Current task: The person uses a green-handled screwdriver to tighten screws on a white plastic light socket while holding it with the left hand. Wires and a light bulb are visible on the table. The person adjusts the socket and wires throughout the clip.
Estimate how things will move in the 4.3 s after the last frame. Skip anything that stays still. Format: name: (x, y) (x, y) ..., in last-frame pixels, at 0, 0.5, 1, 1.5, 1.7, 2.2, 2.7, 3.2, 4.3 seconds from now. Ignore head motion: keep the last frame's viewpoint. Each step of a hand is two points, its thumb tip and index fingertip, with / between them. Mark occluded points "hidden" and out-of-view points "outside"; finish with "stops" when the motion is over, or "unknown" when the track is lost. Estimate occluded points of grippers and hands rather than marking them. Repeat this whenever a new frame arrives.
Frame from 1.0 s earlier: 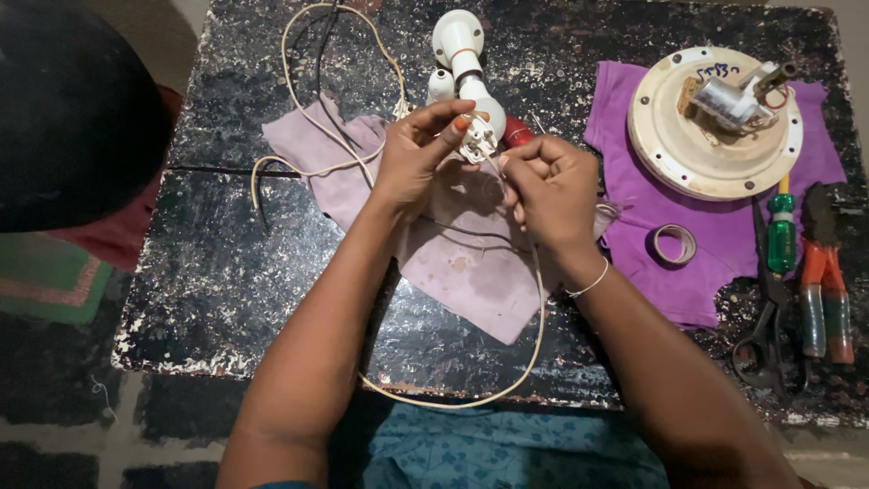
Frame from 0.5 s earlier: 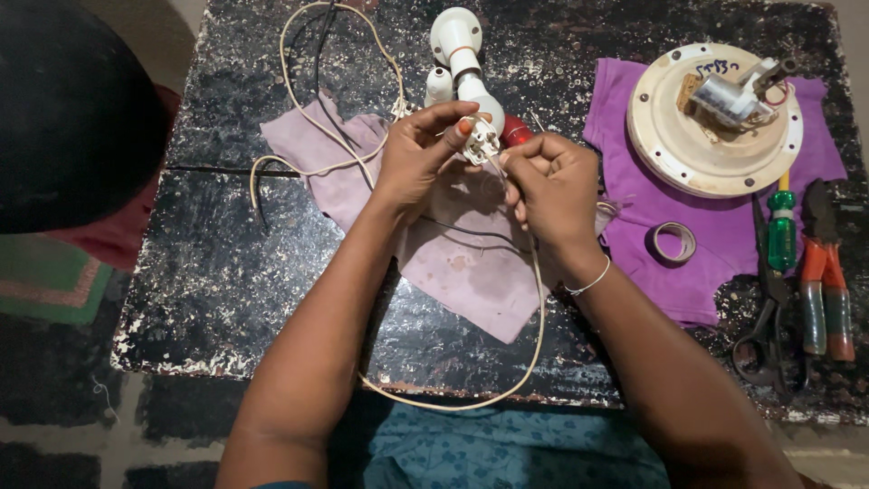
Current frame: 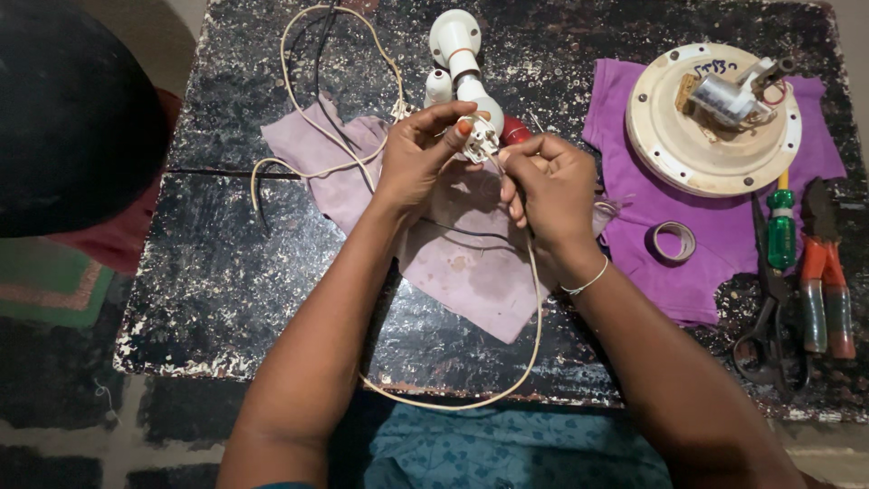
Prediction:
white plastic socket: (479, 140) (474, 137) (461, 130) (463, 142) (463, 144) (462, 145) (462, 144) (461, 144) (437, 117)
thin black wire: (455, 230) (454, 225) (453, 215) (455, 213) (453, 214) (453, 216) (453, 214) (451, 215) (443, 215)
left hand: (464, 125)/(472, 109) (457, 117)/(470, 106) (439, 108)/(454, 99) (449, 115)/(464, 110) (448, 115)/(464, 110) (449, 116)/(466, 113) (451, 115)/(466, 113) (448, 116)/(463, 112) (409, 96)/(427, 84)
right hand: (506, 155)/(502, 159) (503, 151)/(501, 155) (497, 159)/(504, 154) (510, 142)/(500, 111) (513, 145)/(499, 126) (528, 130)/(519, 122) (520, 133)/(518, 128) (516, 148)/(526, 135) (505, 146)/(508, 128)

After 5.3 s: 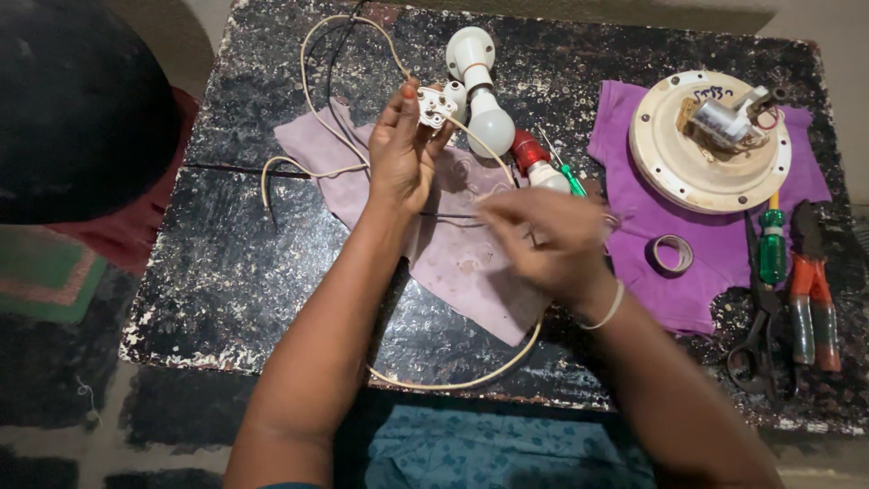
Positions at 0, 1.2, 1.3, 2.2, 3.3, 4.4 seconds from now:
white plastic socket: (434, 107) (450, 107) (453, 108) (443, 102) (462, 119) (490, 140)
long cream-white wire: (538, 326) (529, 341) (530, 339) (518, 335) (535, 325) (554, 321)
thin black wire: (449, 216) (448, 222) (449, 222) (445, 238) (456, 226) (469, 224)
left hand: (408, 96)/(415, 86) (425, 101)/(429, 81) (431, 100)/(434, 82) (425, 87)/(424, 68) (449, 109)/(449, 92) (480, 133)/(484, 116)
right hand: (489, 217)/(490, 204) (493, 228)/(486, 219) (488, 223)/(486, 208) (469, 213)/(464, 177) (513, 173)/(499, 152) (528, 152)/(518, 178)

